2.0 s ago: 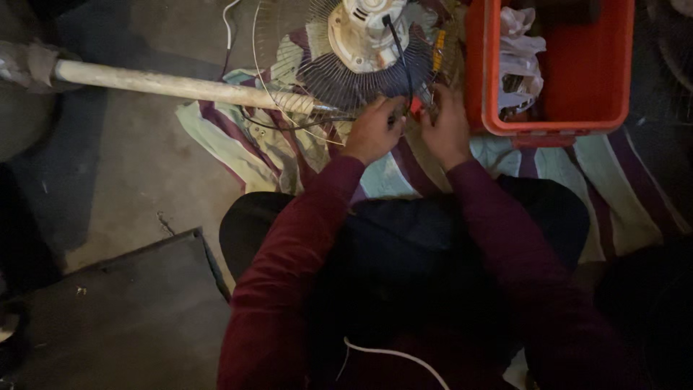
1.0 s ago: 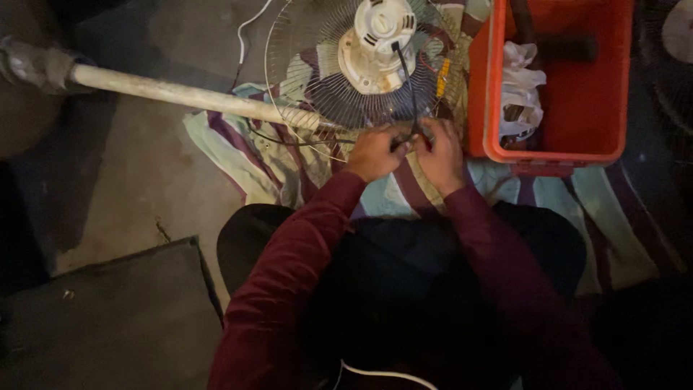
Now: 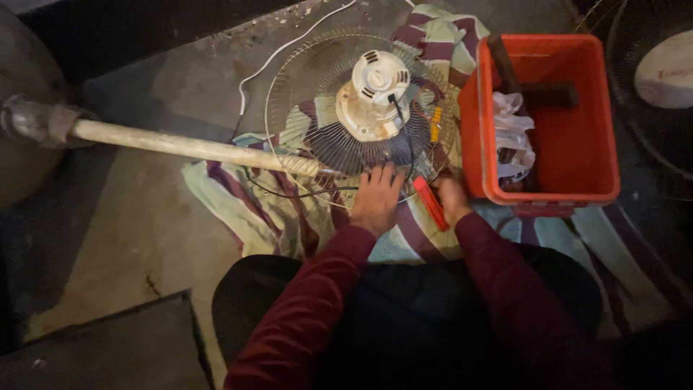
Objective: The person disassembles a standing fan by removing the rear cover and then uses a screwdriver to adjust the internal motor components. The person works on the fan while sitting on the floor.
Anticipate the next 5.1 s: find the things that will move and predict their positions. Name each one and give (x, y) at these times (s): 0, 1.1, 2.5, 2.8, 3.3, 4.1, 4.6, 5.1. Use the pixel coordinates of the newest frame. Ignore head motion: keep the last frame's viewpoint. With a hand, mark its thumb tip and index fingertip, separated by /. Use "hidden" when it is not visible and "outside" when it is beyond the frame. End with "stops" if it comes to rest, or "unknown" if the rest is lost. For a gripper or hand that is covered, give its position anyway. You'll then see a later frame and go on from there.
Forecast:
yellow-handled screwdriver: (435, 126) (436, 140) (441, 199) (440, 198) (438, 200) (438, 197) (436, 189) (438, 201)
left hand: (393, 207)/(401, 171) (387, 201)/(399, 156) (438, 197)/(446, 183) (437, 193)/(444, 188) (442, 194)/(443, 204) (438, 197)/(443, 199) (434, 191)/(431, 182) (430, 189)/(430, 214)
right hand: (438, 178)/(429, 176) (434, 188)/(441, 187) (468, 178)/(464, 170) (460, 179)/(455, 170) (457, 178)/(449, 178) (459, 176)/(448, 169) (444, 183)/(437, 173) (445, 184)/(436, 180)

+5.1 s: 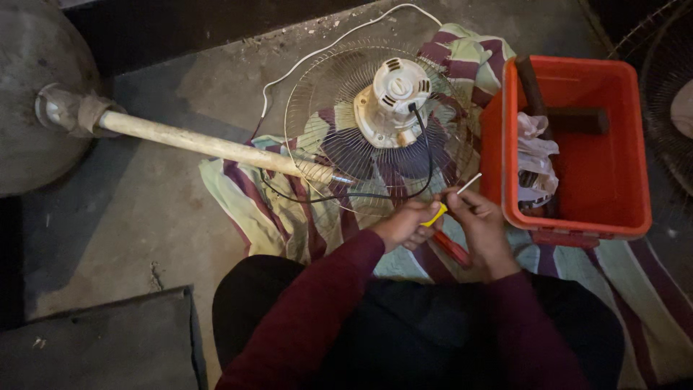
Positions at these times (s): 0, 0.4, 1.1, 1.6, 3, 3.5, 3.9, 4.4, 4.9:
yellow-handled screwdriver: (444, 208) (436, 208) (437, 201) (439, 216) (421, 192) (414, 160) (413, 150) (408, 142) (415, 123)
left hand: (436, 203)/(434, 228) (430, 196)/(441, 223) (423, 189)/(434, 218) (433, 193)/(435, 194) (393, 176)/(396, 162) (402, 189)/(372, 152) (403, 189)/(375, 154) stops
right hand: (451, 199)/(443, 194) (454, 196)/(440, 185) (454, 197)/(440, 182) (441, 200)/(441, 192) (427, 202)/(420, 201) (412, 165)/(417, 151) (414, 153)/(416, 153) (420, 145)/(412, 135) (426, 131)/(414, 118)

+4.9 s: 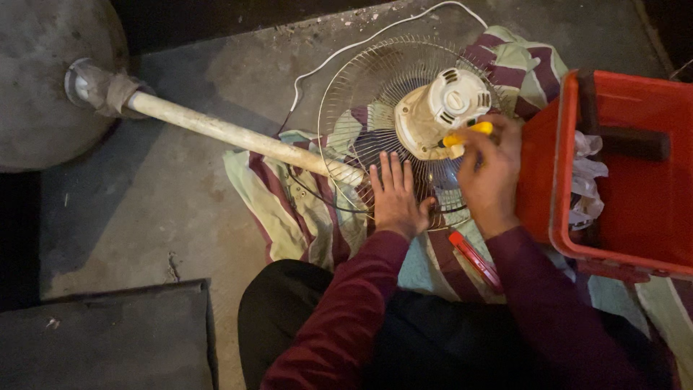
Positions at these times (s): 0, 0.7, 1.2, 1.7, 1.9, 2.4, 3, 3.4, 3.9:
yellow-handled screwdriver: (460, 135) (460, 175) (448, 202) (448, 198) (448, 200) (449, 205) (443, 202) (442, 206) (439, 214)
left hand: (433, 198)/(408, 158) (433, 196)/(407, 156) (423, 181)/(430, 169) (442, 187)/(450, 182) (442, 184)/(450, 184) (449, 187)/(454, 183) (442, 178)/(447, 177) (431, 158)/(455, 163) (423, 150)/(440, 164)
right hand: (470, 145)/(460, 130) (472, 186)/(474, 172) (455, 223)/(449, 211) (454, 206)/(439, 214) (456, 205)/(441, 217) (461, 204)/(443, 223) (455, 207)/(439, 222) (456, 209)/(441, 227) (450, 210)/(438, 235)

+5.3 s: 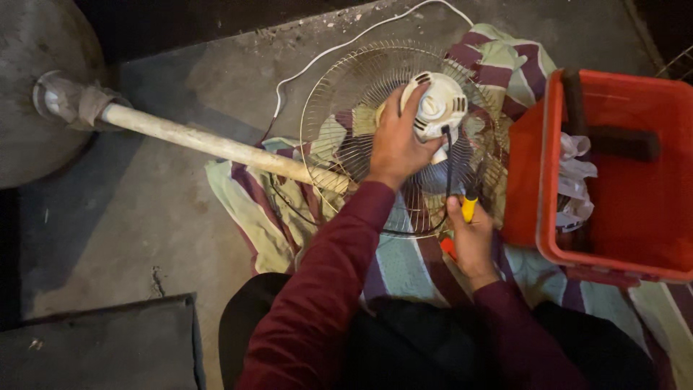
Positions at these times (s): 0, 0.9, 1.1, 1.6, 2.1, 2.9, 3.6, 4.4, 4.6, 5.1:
yellow-handled screwdriver: (470, 204) (464, 199) (465, 201) (474, 198) (491, 198) (478, 199) (468, 202) (466, 201) (475, 197) (491, 202)
white plastic fan motor cover: (431, 113) (379, 141) (365, 140) (415, 151) (420, 155) (419, 186) (418, 184) (417, 184) (418, 186) (409, 173)
left hand: (443, 144)/(425, 83) (352, 141)/(347, 134) (331, 140)/(349, 139) (361, 155)/(397, 174) (367, 175)/(366, 185) (394, 171)/(392, 153) (389, 164)/(390, 149) (390, 165)/(392, 152) (387, 162)/(389, 150) (365, 150)/(370, 145)
right hand: (452, 201)/(446, 208) (450, 203)/(446, 196) (449, 200)/(445, 193) (463, 200)/(453, 189) (470, 201)/(468, 194) (461, 203)/(458, 191) (451, 205)/(447, 199) (454, 208)/(452, 193) (456, 208)/(459, 189) (465, 211)/(468, 200)

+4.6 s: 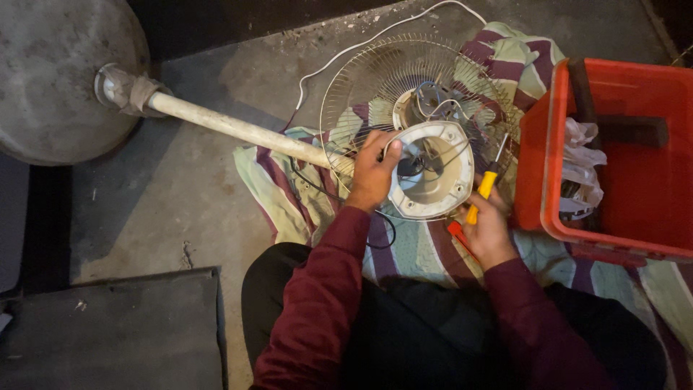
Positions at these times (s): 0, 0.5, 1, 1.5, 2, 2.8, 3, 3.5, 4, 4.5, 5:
yellow-handled screwdriver: (486, 184) (500, 184) (478, 189) (488, 191) (475, 186) (442, 192) (446, 191) (444, 190) (437, 181) stops
left hand: (400, 144)/(402, 134) (381, 134)/(385, 131) (388, 143)/(397, 136) (383, 142)/(390, 133) (386, 146)/(393, 137) (396, 139)/(403, 137) (400, 141)/(405, 139) (403, 143)/(406, 142) stops
right hand: (468, 194)/(471, 176) (475, 194)/(478, 184) (456, 191)/(456, 186) (466, 194)/(465, 187) (458, 186)/(459, 178) (446, 201)/(448, 181) (449, 199)/(452, 180) (443, 195)/(455, 171) (443, 193)/(458, 171) (450, 188)/(461, 169) (452, 190)/(457, 169)

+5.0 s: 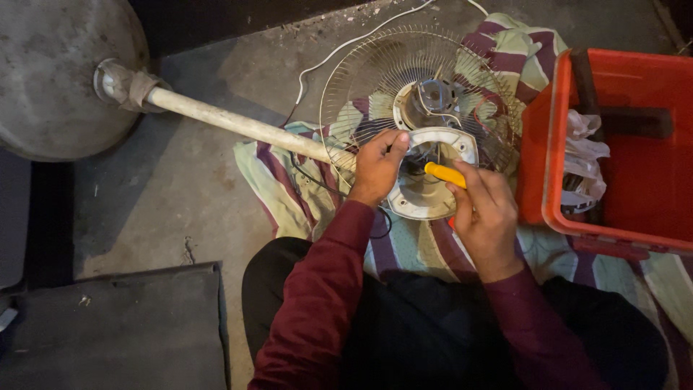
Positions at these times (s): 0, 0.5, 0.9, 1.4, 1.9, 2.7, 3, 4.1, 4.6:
right hand: (453, 184)/(458, 163) (451, 184)/(474, 168) (462, 181)/(478, 175) (455, 186)/(471, 172) (457, 185)/(469, 175) (457, 183)/(472, 171) (464, 182)/(472, 170) (460, 179)/(478, 171) (464, 181)/(472, 167)

